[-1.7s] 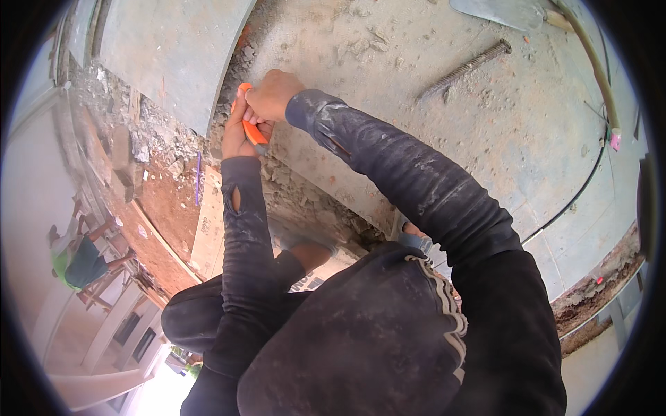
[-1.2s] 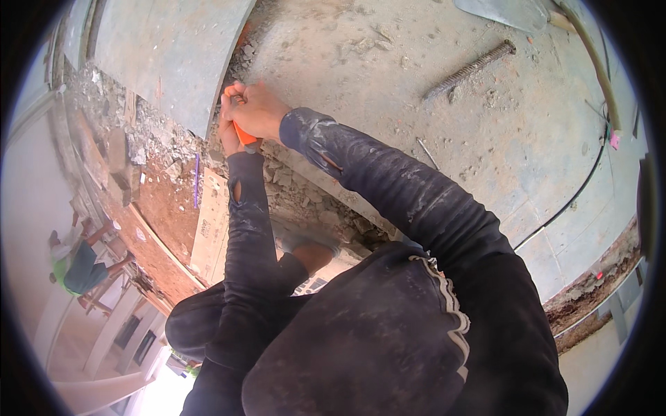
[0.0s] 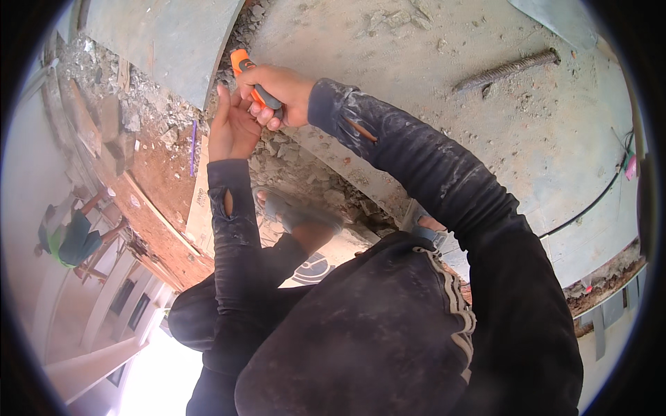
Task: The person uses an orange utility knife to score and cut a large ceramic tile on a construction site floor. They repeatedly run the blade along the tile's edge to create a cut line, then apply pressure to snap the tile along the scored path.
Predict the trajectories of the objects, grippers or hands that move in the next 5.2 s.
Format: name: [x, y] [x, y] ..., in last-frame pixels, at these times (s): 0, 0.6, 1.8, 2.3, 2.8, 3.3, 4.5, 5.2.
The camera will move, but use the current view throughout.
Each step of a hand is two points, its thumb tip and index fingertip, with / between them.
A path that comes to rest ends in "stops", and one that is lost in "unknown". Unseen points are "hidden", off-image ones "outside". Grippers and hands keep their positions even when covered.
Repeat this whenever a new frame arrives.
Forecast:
orange-handled pliers: [247, 73] [282, 69] [241, 74] [236, 77] [226, 76] [233, 78] [249, 63] [233, 77]
left hand: [217, 93]/[257, 80] [234, 64]/[227, 57] [229, 77]/[245, 74] [225, 98]/[236, 89] [204, 101]/[212, 90] [228, 123]/[238, 120] [191, 83]/[176, 81] [204, 77]/[183, 71]
right hand: [241, 92]/[245, 94] [276, 99]/[290, 106] [243, 75]/[256, 87] [226, 86]/[246, 83] [206, 92]/[208, 102] [216, 106]/[221, 105] [249, 79]/[243, 84] [215, 106]/[216, 104]

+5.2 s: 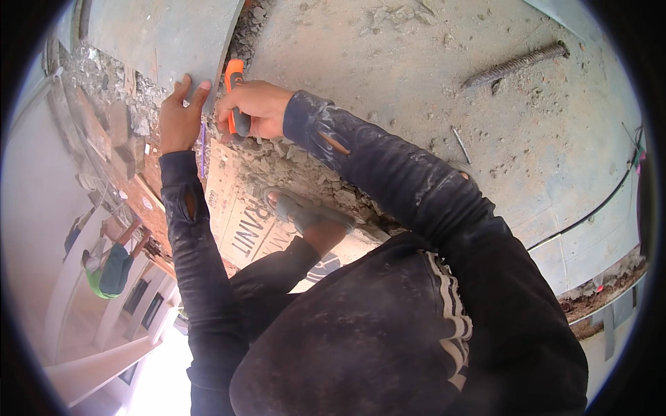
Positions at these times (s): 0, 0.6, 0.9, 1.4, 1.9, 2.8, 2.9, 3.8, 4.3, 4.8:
orange-handled pliers: [235, 83] [248, 80] [247, 75] [248, 79] [241, 87] [249, 76] [285, 82] [329, 107] [326, 109] [267, 90]
left hand: [207, 84]/[186, 78] [209, 84]/[185, 79] [210, 90]/[191, 83] [264, 118]/[271, 113] [255, 130]/[262, 126] [212, 91]/[188, 85] [228, 84]/[191, 71] [288, 97]/[292, 73] [299, 91]/[293, 80] [273, 125]/[285, 123]
right hand: [219, 113]/[220, 111] [246, 100]/[246, 93] [247, 102]/[252, 97] [249, 106]/[256, 98] [240, 116]/[256, 110] [247, 105]/[252, 105] [296, 113]/[300, 111] [350, 140]/[341, 130] [324, 138]/[319, 128] [264, 93]/[279, 103]

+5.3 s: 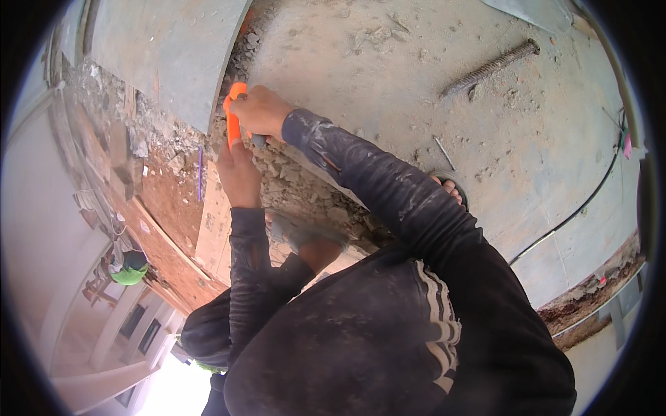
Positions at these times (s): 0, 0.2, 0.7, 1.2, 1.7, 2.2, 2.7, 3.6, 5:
orange-handled pliers: [236, 104] [229, 105] [228, 100] [236, 100] [242, 92] [237, 94] [240, 93] [245, 96] [241, 105]
left hand: [235, 139]/[242, 143] [231, 142]/[238, 143] [220, 133]/[235, 135] [203, 149]/[215, 161] [188, 159]/[199, 172] [184, 88]/[169, 91] [187, 80]/[172, 78] stops
right hand: [235, 106]/[242, 119] [228, 118]/[235, 116] [216, 117]/[221, 120] [224, 107]/[228, 108] [240, 101]/[244, 101] [229, 106]/[231, 106] [239, 114]/[244, 117] [257, 128]/[261, 124] [246, 135]/[253, 132]

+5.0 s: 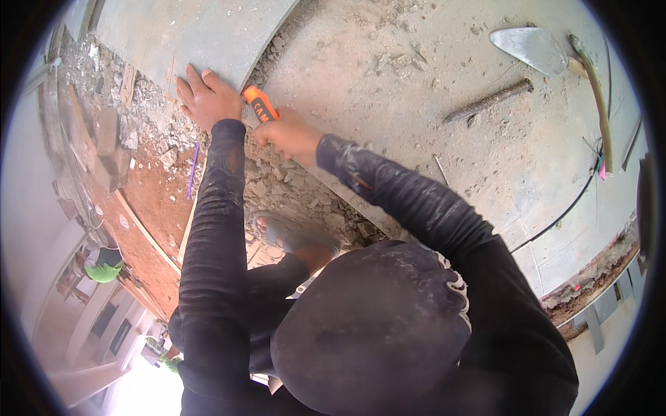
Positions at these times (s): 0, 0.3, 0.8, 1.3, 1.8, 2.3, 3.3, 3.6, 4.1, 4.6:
orange-handled pliers: [260, 105] [253, 108] [272, 94] [257, 104] [261, 106] [260, 108] [289, 101] [278, 97] [264, 104] [278, 99]
right hand: [262, 136]/[268, 134] [255, 140]/[263, 138] [265, 133]/[270, 128] [257, 135]/[268, 126] [263, 139]/[278, 127] [268, 134]/[275, 130] [297, 122]/[293, 113] [287, 123]/[284, 116] [276, 126]/[276, 120] [279, 134]/[288, 128]

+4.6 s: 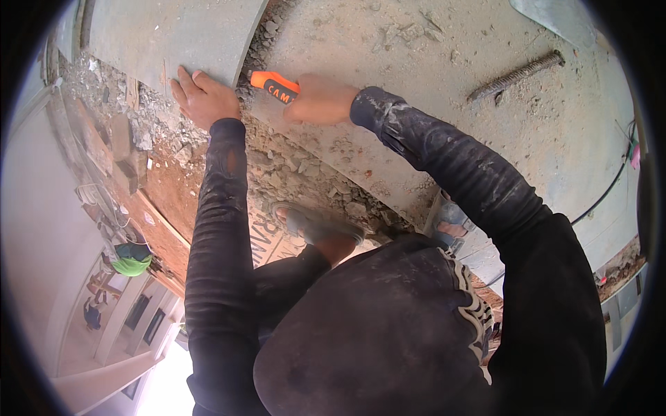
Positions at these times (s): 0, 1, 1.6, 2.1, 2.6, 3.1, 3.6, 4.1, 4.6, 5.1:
orange-handled pliers: [276, 87] [267, 92] [372, 154] [456, 164] [493, 192] [504, 195] [504, 198] [353, 135] [258, 115] [253, 108]
thin tile strip: hidden hidden [308, 108] [430, 75] [459, 109] [501, 129] [507, 116] stops
left hand: [195, 73]/[179, 68] [194, 75]/[180, 69] [193, 74]/[178, 69] [402, 103]/[398, 97] [475, 125]/[467, 127] [508, 138]/[503, 136] [500, 146]/[493, 143] [338, 144]/[364, 143] [250, 124]/[269, 121] [243, 110]/[264, 103]
right hand: [281, 125]/[292, 116] [280, 129]/[288, 126] [391, 196]/[381, 179] [456, 213]/[445, 198] [497, 222]/[504, 196] [504, 211]/[500, 218] [508, 218]/[500, 225] [370, 150]/[376, 149] [263, 118]/[275, 122] [256, 120]/[264, 117]

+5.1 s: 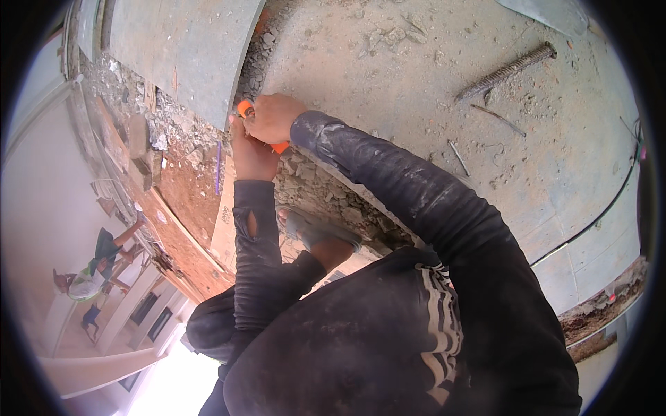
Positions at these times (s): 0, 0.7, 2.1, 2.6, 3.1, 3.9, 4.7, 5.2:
orange-handled pliers: [253, 115] [254, 130] [336, 164] [354, 162] [328, 165] [260, 150] [254, 140] [252, 137]
left hand: [243, 117]/[263, 111] [248, 121]/[261, 124] [239, 117]/[238, 116] [230, 113]/[225, 116] [232, 111]/[223, 114] [258, 155]/[271, 153] [255, 151]/[261, 145] [241, 139]/[263, 140]
right hand: [254, 126]/[263, 124] [260, 155]/[272, 158] [351, 201]/[359, 197] [367, 203]/[374, 188] [349, 195]/[352, 184] [270, 169]/[282, 168] [263, 161]/[272, 158] [261, 161]/[266, 157]

